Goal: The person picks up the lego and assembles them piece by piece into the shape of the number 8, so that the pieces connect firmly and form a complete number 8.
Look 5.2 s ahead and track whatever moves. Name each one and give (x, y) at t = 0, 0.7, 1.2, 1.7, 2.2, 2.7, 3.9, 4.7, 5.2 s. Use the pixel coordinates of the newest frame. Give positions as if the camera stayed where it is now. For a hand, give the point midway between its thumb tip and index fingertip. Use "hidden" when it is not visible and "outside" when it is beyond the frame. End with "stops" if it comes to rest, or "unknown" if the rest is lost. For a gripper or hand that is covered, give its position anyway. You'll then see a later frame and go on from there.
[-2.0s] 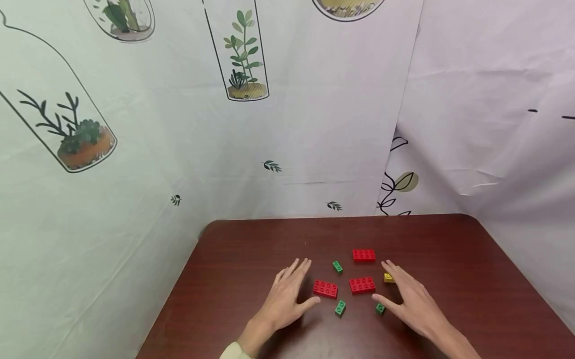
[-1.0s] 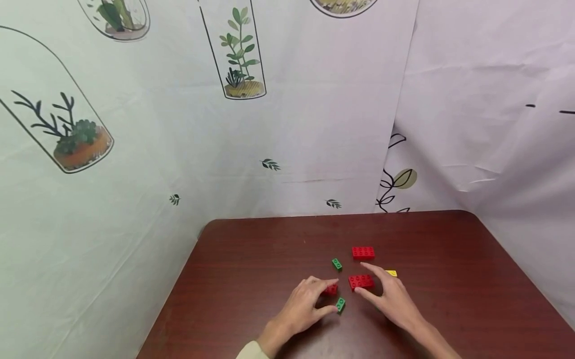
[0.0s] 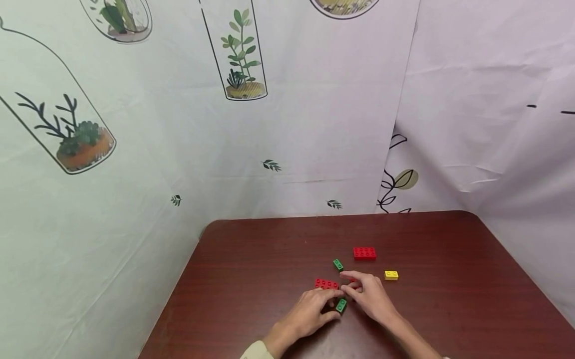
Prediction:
red lego brick: (326, 285) (326, 285) (326, 286) (326, 286) (332, 291) (334, 296) stops
small green lego brick: (341, 305) (342, 311) (340, 313) (335, 311) (325, 296) (321, 291) (323, 294) stops
left hand: (341, 310) (341, 317) (340, 318) (335, 314) (324, 301) (320, 295) (322, 298) stops
right hand: (339, 286) (332, 288) (330, 290) (329, 291) (332, 296) (335, 301) stops

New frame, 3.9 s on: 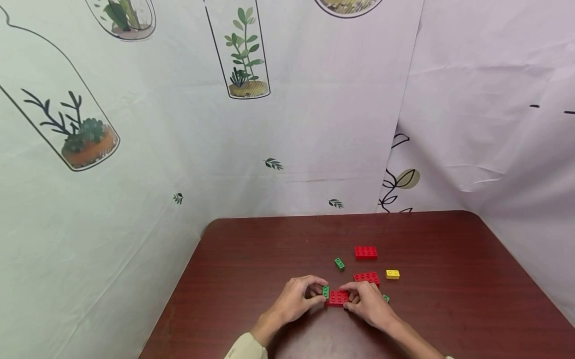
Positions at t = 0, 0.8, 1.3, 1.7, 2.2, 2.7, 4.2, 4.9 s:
right hand: (338, 304) (338, 303) (339, 304) (339, 303) (339, 303) (340, 301) (371, 278) (383, 288)

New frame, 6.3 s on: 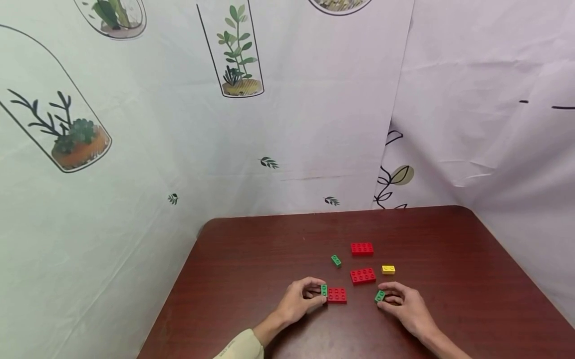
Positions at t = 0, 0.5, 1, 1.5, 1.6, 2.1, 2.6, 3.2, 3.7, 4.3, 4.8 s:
small green lego brick: (380, 296) (377, 292) (368, 284) (357, 283) (354, 283) (345, 286) (342, 289) stops
right hand: (377, 301) (374, 296) (365, 287) (354, 287) (352, 287) (343, 290) (339, 293) stops

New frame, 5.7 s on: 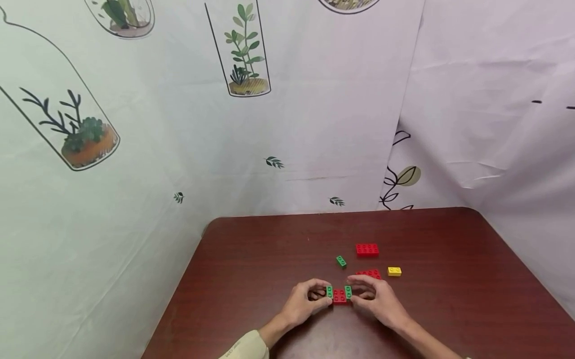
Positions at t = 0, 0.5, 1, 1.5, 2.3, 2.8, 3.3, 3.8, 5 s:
red lego brick: (368, 274) (368, 274) (368, 274) (368, 274) (368, 274) (367, 278) (367, 278) (365, 278) (353, 276)
right hand: (346, 292) (360, 278) (372, 275) (373, 277) (373, 279) (372, 281) (371, 282) (370, 282) (357, 281)

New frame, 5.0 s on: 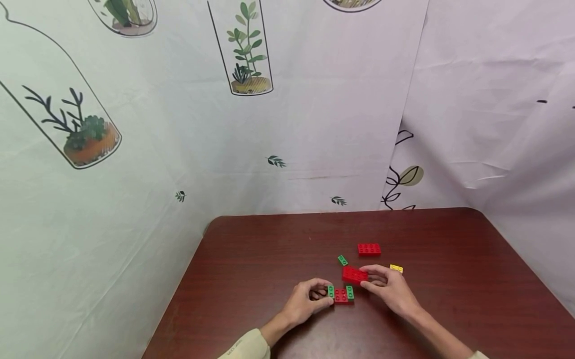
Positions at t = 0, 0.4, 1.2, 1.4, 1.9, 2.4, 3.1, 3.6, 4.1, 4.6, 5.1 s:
red lego brick: (355, 276) (348, 280) (342, 287) stops
right hand: (359, 281) (352, 286) (345, 291) stops

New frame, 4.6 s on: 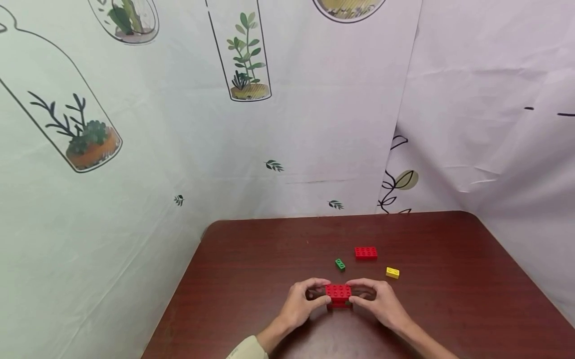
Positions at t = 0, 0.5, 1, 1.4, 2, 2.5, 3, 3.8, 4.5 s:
right hand: (345, 295) (344, 297) (343, 297) (344, 296) (349, 292) (375, 273) (391, 269) (391, 276) (388, 280)

